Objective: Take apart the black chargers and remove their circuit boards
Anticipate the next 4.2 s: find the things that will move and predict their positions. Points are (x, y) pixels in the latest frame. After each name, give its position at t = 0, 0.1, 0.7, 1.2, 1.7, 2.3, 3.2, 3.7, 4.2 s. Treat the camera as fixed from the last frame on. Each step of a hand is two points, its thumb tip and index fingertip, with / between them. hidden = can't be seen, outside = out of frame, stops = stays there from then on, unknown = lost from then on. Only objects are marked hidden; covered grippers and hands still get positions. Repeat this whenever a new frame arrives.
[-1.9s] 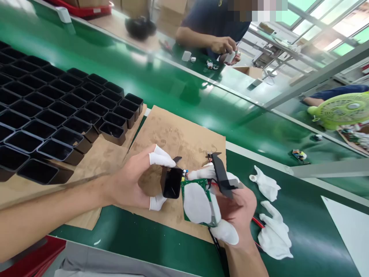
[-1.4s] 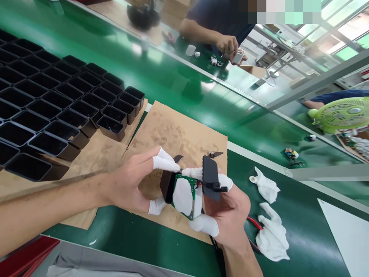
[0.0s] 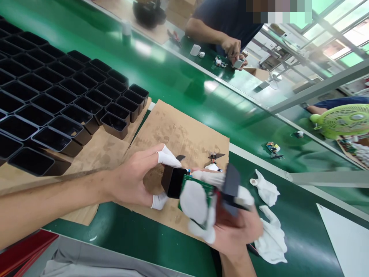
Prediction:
green circuit board with black plug cover: (196, 201) (195, 200) (185, 196) (183, 195) (180, 193) (187, 196) (180, 194) (179, 189) (181, 193)
left hand: (170, 193)/(185, 172) (170, 192)/(186, 172) (168, 196)/(186, 175) (170, 200)/(185, 173) (170, 197)/(184, 173) (169, 197)/(187, 173) (170, 196)/(185, 174) (169, 197)/(184, 173) (171, 201)/(185, 175)

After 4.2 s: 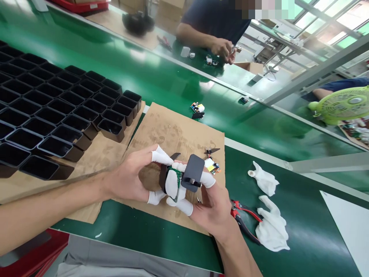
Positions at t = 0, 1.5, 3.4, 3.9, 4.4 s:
green circuit board with black plug cover: (174, 185) (209, 188) hidden hidden hidden
left hand: (167, 194)/(177, 168) (163, 185)/(176, 166) unknown
right hand: (163, 201)/(177, 167) (182, 207)/(201, 163) unknown

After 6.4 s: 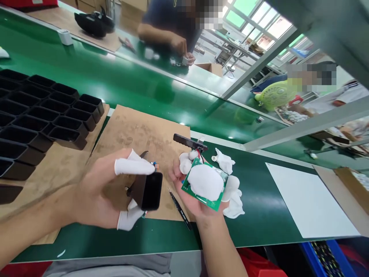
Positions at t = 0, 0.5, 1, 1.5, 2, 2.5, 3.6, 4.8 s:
green circuit board with black plug cover: (205, 183) (191, 188) (203, 189) (169, 196) (161, 196) (158, 195) (155, 193) (152, 189)
right hand: (233, 177)/(190, 160) (214, 193)/(184, 162) (221, 210)/(201, 160) (171, 248)/(177, 174) (156, 236)/(173, 179) (149, 224)/(170, 179) (147, 217)/(167, 174) (140, 220)/(153, 175)

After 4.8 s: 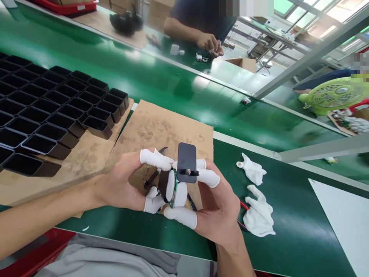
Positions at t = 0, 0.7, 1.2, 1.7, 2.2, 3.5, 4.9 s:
black charger housing: (164, 185) (166, 186) (172, 187) (167, 187) stops
green circuit board with black plug cover: (175, 189) (186, 195) (195, 201) (184, 196) (179, 194) (178, 191) (179, 194)
left hand: (165, 201)/(173, 171) (163, 199)/(169, 173) (166, 203)/(166, 175) (163, 195)/(168, 176) (168, 198)/(168, 177) (161, 198)/(175, 176) (164, 196)/(167, 178)

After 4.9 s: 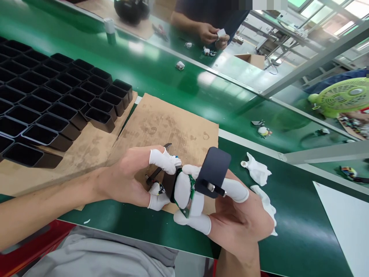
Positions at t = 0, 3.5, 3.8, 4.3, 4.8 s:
right hand: (176, 210)/(196, 178) (175, 210)/(191, 182) (175, 210)/(194, 179) (175, 211)/(198, 177) (177, 205)/(201, 171)

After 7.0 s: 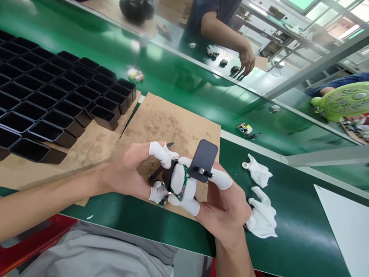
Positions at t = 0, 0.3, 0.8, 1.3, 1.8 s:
black charger housing: (168, 176) (169, 177) (171, 173) (161, 206) (134, 234)
green circuit board with black plug cover: (181, 181) (181, 182) (187, 184) (180, 225) (147, 270)
left hand: (167, 190)/(167, 171) (168, 191)/(171, 167) (170, 193)/(170, 161) (160, 230)/(165, 189) (130, 257)/(135, 208)
right hand: (170, 201)/(189, 166) (169, 197)/(184, 164) (171, 198)/(181, 158) (155, 252)/(177, 193) outside/(153, 224)

